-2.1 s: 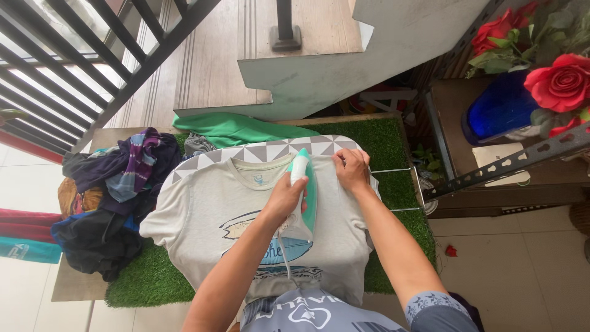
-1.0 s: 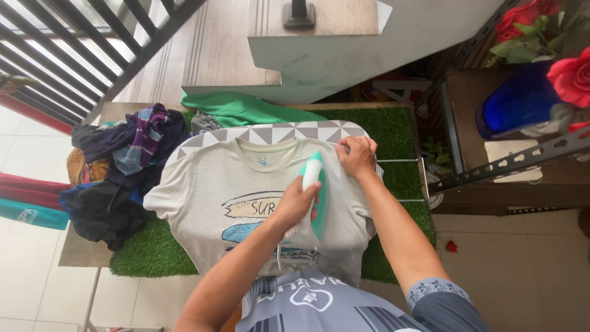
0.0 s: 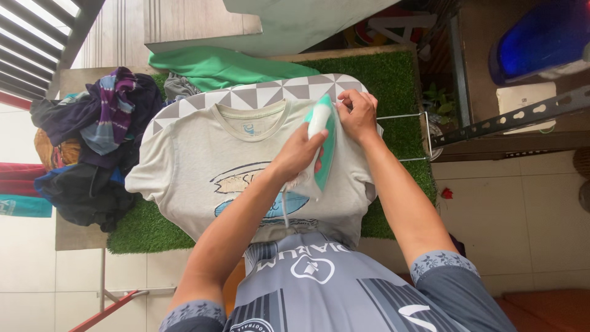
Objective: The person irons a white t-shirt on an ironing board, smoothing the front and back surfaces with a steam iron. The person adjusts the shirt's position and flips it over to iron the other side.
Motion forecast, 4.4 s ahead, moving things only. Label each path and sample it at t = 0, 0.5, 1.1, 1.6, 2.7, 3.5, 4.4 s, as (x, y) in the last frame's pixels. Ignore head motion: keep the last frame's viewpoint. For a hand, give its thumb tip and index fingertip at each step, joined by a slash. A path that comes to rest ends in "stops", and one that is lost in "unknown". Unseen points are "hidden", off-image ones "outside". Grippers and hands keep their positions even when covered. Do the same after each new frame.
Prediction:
green and white steam iron: (317, 146) (314, 141) (298, 149) (299, 140) (311, 135) (322, 128) (307, 138)
left hand: (328, 131)/(326, 134) (325, 126)/(320, 127) (307, 135)/(303, 139) (307, 125)/(303, 128) (321, 124)/(306, 120) (330, 118)/(324, 87) (322, 126)/(312, 100)

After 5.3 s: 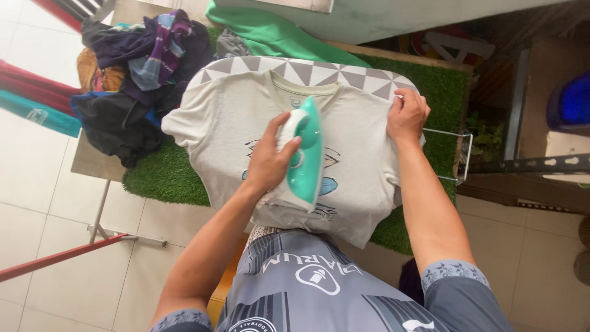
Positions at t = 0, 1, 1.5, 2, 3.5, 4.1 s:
green and white steam iron: (300, 157) (260, 117) (248, 101) (223, 108) (275, 92) (291, 108)
left hand: (298, 140)/(288, 112) (258, 107)/(252, 81) (217, 132)/(216, 105) (214, 128)/(212, 101) stops
right hand: (397, 98)/(396, 93) (296, 115)/(298, 104) (251, 109)/(269, 71) (232, 123)/(232, 71) (278, 90)/(300, 58) (297, 110)/(318, 78)

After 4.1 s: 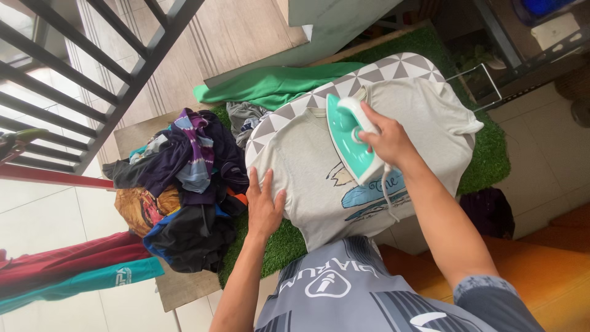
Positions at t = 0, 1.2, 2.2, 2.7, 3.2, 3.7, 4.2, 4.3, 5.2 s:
green and white steam iron: (353, 138) (390, 124) (358, 115) (329, 135) (334, 160) (334, 143) (331, 127) (332, 139) (400, 146)
right hand: (361, 137)/(361, 103) (399, 123)/(396, 90) (362, 108)/(372, 78) (331, 131)/(340, 102) (338, 161)/(339, 128) (339, 139)/(343, 111) (334, 118)/(341, 92) (337, 132)/(342, 104) (408, 146)/(402, 117)

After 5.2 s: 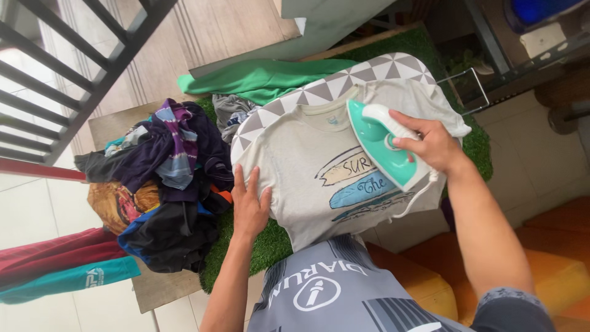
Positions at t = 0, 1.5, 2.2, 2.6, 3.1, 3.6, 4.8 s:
green and white steam iron: (387, 143) (503, 84) (483, 91) (500, 95) stops
white surf print t-shirt: (353, 164) (353, 164) (353, 164) (353, 164) (352, 190) (382, 235) (470, 212)
left hand: (269, 190)/(256, 170) (334, 198)/(320, 187) (419, 155)/(411, 136) (437, 140)/(425, 125) (392, 147)/(381, 144) (491, 257)/(479, 239) (385, 328)/(382, 287)
right hand: (395, 144)/(390, 114) (480, 104)/(506, 68) (458, 116)/(481, 87) (435, 123)/(443, 93) (429, 187)/(426, 183) (403, 203)/(383, 239) (581, 67)/(555, 75)

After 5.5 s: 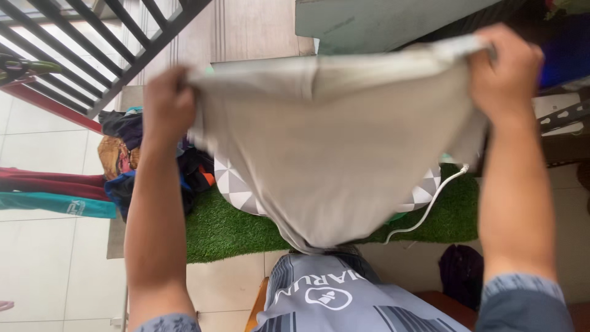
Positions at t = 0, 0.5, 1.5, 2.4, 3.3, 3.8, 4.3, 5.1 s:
green and white steam iron: (436, 123) (436, 123) (436, 123) (436, 123) (436, 123) (436, 123) (436, 123) (441, 105)
white surf print t-shirt: (336, 143) (311, 156) (309, 172) (318, 51) (308, 121) (307, 126) (309, 125) (304, 123)
left hand: (185, 89)/(191, 71) (246, 182)/(240, 178) (222, 258)/(236, 241) (163, 63)/(140, 22) (209, 162)/(204, 166) (212, 188)/(206, 182) (215, 192)/(209, 187) (271, 193)/(264, 182)
right hand: (480, 47)/(478, 42) (371, 174)/(379, 171) (392, 250)/(381, 239) (457, 67)/outside (406, 168)/(416, 162) (408, 172)/(418, 165) (404, 178)/(416, 168) (437, 126)/(444, 116)

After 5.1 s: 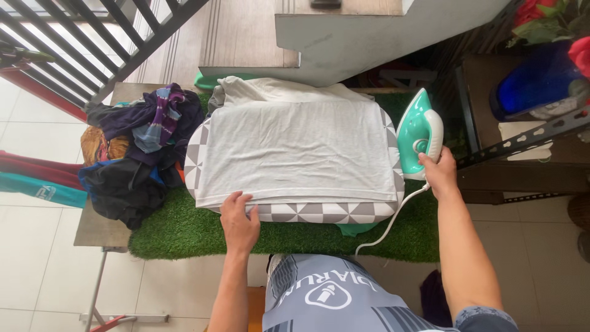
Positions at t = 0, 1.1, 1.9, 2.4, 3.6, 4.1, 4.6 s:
green and white steam iron: (419, 136) (346, 144) (276, 147) (258, 129) (229, 137) (238, 162) (262, 171)
left hand: (256, 208)/(249, 196) (243, 204)/(239, 192) (222, 196)/(217, 173) (213, 193)/(215, 177) (209, 197)/(214, 179) (250, 185)/(243, 169) (284, 166)/(264, 153)
right hand: (419, 156)/(426, 147) (363, 141)/(363, 124) (336, 158)/(341, 138) (316, 136)/(318, 122) (282, 141)/(284, 131) (279, 171)/(281, 158) (362, 172)/(370, 151)

